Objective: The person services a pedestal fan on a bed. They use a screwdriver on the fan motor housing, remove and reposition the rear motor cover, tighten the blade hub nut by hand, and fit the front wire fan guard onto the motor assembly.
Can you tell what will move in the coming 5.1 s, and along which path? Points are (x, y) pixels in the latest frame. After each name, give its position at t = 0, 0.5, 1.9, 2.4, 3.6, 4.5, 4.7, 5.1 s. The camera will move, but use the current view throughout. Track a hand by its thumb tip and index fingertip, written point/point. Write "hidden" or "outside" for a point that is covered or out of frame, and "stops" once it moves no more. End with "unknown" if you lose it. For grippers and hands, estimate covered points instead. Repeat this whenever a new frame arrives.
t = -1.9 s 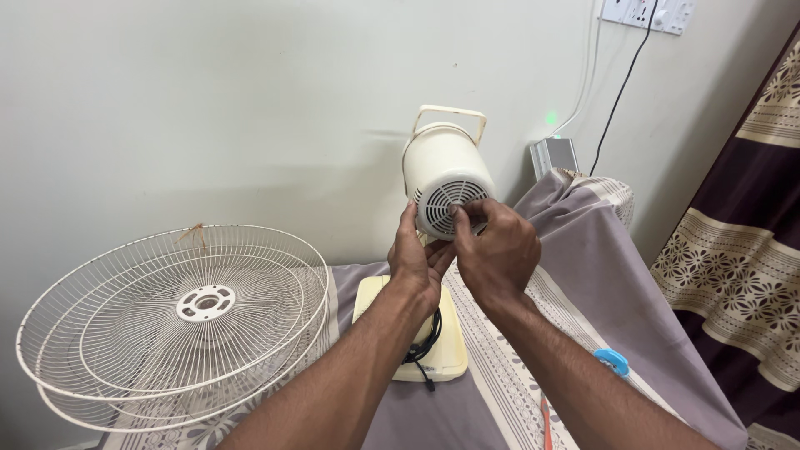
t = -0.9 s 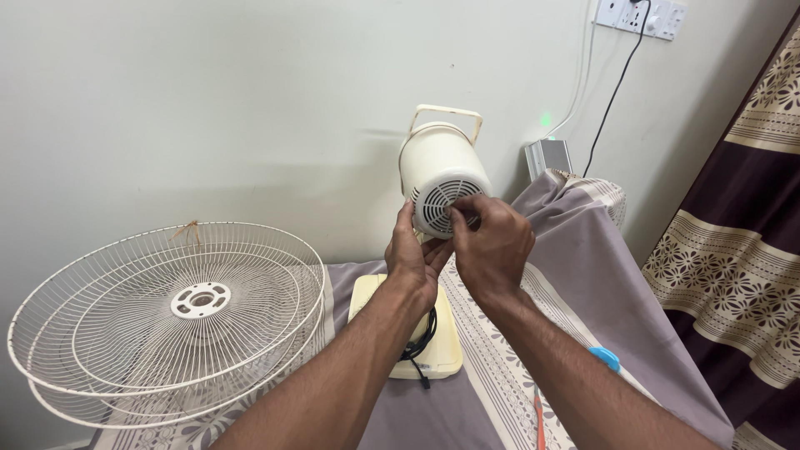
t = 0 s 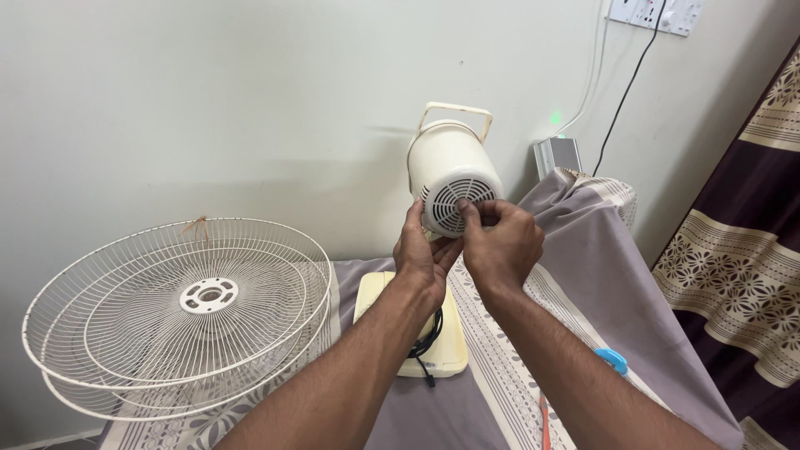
left hand: (414, 204)/(443, 215) (415, 201)/(444, 214) (416, 199)/(445, 213) (416, 200)/(446, 213) (414, 209)/(451, 219) (500, 316)/(501, 331) (512, 337)/(515, 350) (535, 366)/(544, 384)
right hand: (462, 204)/(475, 214) (461, 209)/(473, 214) (469, 201)/(475, 216) (464, 214)/(474, 207) (465, 235)/(474, 235) (536, 331)/(544, 325) (559, 351)/(565, 347) (581, 395)/(586, 389)

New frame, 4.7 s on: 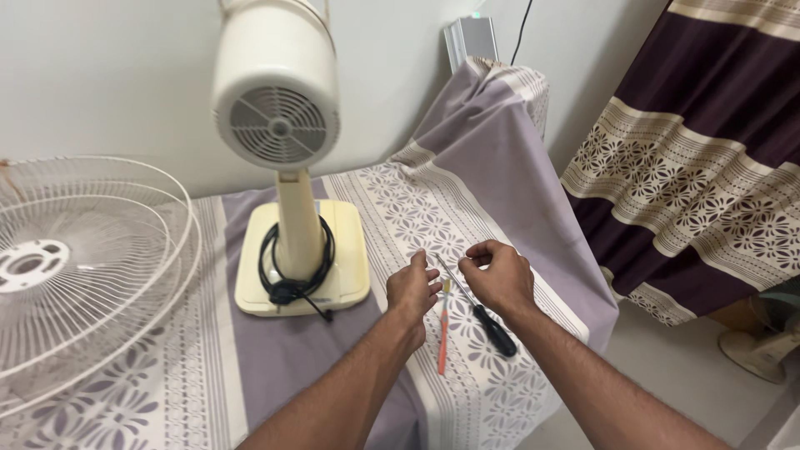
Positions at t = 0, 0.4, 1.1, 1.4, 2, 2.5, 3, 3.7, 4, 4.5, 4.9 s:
black-handled screwdriver: (481, 314) (481, 314) (481, 311) (477, 312) (450, 273) (405, 309) (354, 327) (289, 365) (263, 356) (262, 335) (254, 320)
left hand: (421, 254)/(429, 264) (449, 276)/(460, 290) (450, 290)/(461, 309) (445, 289)/(455, 305) (420, 258)/(421, 258) (398, 268)/(403, 266) (377, 238)/(393, 242) (347, 213)/(367, 222) (333, 196)/(357, 206) (334, 193)/(355, 202) (329, 188)/(353, 191)
right hand: (465, 264)/(472, 257) (489, 298)/(496, 290) (480, 323)/(487, 319) (463, 329)/(471, 323) (441, 284)/(442, 281) (406, 301)/(408, 302) (376, 283)/(372, 319) (352, 264)/(352, 319) (333, 247)/(343, 315) (334, 243)/(338, 304) (314, 258)/(341, 285)

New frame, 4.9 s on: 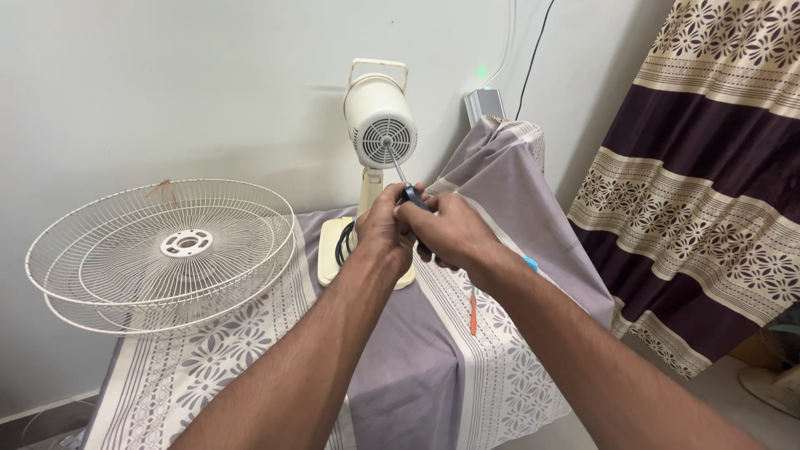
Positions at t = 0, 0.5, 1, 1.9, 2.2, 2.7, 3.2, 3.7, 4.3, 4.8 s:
black-handled screwdriver: (410, 196) (410, 195) (419, 184) (412, 184) (416, 186) (418, 185) (415, 185) (397, 186) (387, 186) (384, 195)
left hand: (401, 186)/(415, 190) (399, 181)/(407, 187) (407, 165)/(429, 171) (401, 172)/(417, 175) (403, 171)/(428, 172) (404, 175)/(406, 171) (399, 182)/(397, 174) (379, 174)/(385, 166) (370, 172)/(391, 178) (368, 179)/(381, 177)
right hand: (403, 213)/(414, 238) (412, 226)/(445, 248) (441, 201)/(416, 212) (415, 187)/(412, 228) (438, 200)/(409, 209) (407, 222)/(458, 213) (430, 188)/(418, 223) (419, 182)/(399, 234) (395, 183)/(376, 210) (405, 183)/(385, 244)

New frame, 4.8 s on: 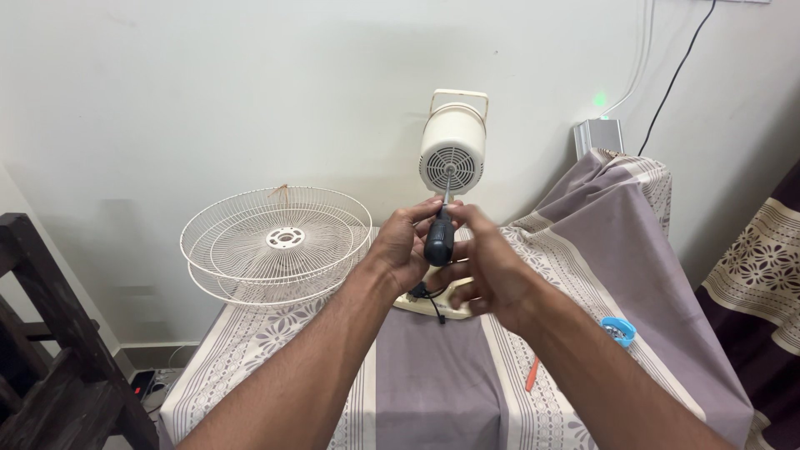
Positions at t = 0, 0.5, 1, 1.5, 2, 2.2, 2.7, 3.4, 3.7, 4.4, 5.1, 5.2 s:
left hand: (432, 203)/(448, 202) (433, 195)/(453, 203) (431, 204)/(442, 197) (432, 192)/(451, 199) (445, 201)/(460, 203) (445, 202)/(452, 201) (439, 195)/(457, 203) (458, 205)/(448, 195) (459, 200)/(444, 197) (441, 207)/(461, 219) (467, 202)/(461, 209) (455, 196)/(457, 220)
right hand: (457, 210)/(432, 268) (433, 221)/(422, 250) (461, 210)/(426, 265) (443, 208)/(433, 245) (469, 209)/(428, 260) (453, 205)/(460, 263) (462, 217)/(428, 239) (434, 228)/(444, 270) (436, 234)/(449, 266) (471, 227)/(435, 251) (442, 227)/(443, 262) (450, 227)/(441, 257)

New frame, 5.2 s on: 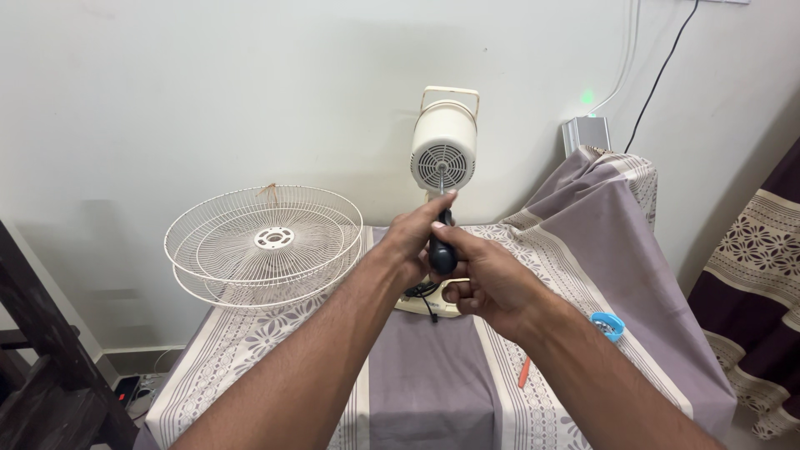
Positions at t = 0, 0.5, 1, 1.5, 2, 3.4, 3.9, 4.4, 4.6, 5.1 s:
left hand: (447, 195)/(449, 218) (444, 203)/(474, 214) (459, 200)/(455, 215) (431, 192)/(453, 204) (438, 204)/(453, 221) (447, 204)/(473, 210) (458, 207)/(465, 222) (460, 197)/(463, 225) (436, 197)/(470, 209) (452, 199)/(473, 206)
right hand: (443, 227)/(434, 257) (472, 226)/(434, 246) (441, 224)/(440, 267) (449, 225)/(418, 251) (451, 222)/(429, 260) (467, 220)/(437, 258) (452, 227)/(445, 270) (435, 242)/(445, 278) (455, 225)/(444, 253) (463, 221)/(438, 251)

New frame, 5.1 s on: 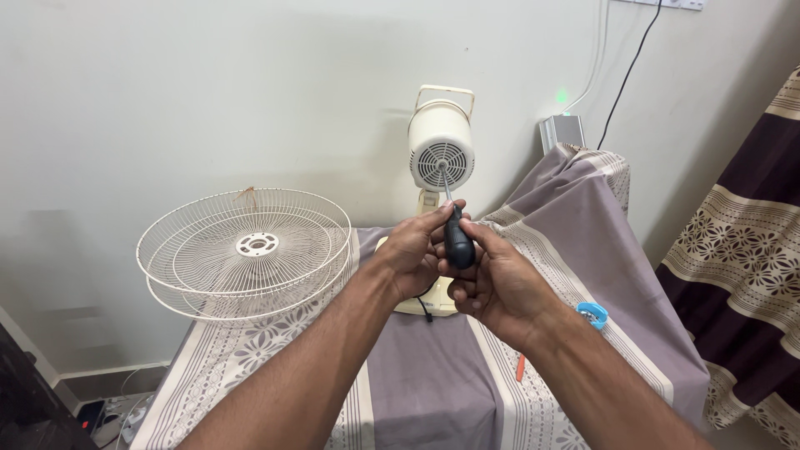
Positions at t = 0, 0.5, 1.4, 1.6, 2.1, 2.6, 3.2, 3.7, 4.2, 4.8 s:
black-handled screwdriver: (455, 219) (456, 219) (458, 219) (459, 219) (460, 220) (459, 215) (461, 218) (450, 249) (432, 282) (449, 298)
left hand: (449, 198)/(469, 204) (442, 203)/(466, 203) (449, 199)/(468, 205) (447, 200)/(469, 208) (445, 204)/(467, 207) (448, 196)/(469, 208) (452, 200)/(471, 209) (438, 232)/(462, 231) (432, 269)/(441, 263) (451, 292)/(454, 283)
right hand: (466, 220)/(443, 251) (460, 220)/(457, 253) (463, 216)/(449, 247) (464, 216)/(450, 248) (466, 219)/(457, 249) (467, 211)/(454, 244) (467, 217)/(455, 249) (454, 260)/(444, 292) (444, 304)/(445, 315) (449, 323)/(455, 319)

